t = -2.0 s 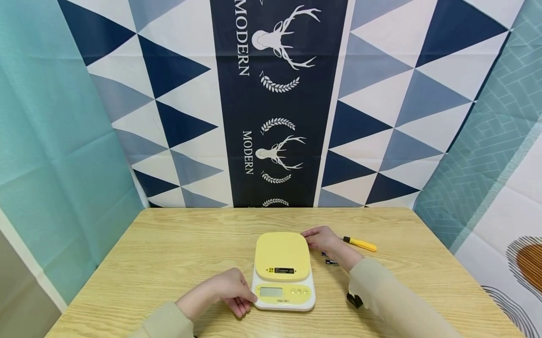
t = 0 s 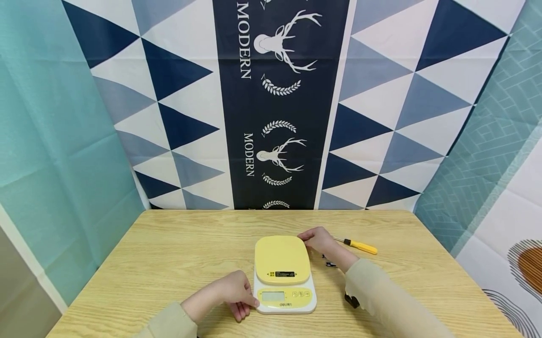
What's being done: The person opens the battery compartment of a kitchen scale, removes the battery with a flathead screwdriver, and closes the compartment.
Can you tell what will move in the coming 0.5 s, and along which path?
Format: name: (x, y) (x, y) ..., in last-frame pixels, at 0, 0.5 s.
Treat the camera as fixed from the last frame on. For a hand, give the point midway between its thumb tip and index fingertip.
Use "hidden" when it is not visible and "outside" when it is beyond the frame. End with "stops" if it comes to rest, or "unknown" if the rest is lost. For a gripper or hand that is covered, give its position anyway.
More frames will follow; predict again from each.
left hand: (263, 307) (261, 286)

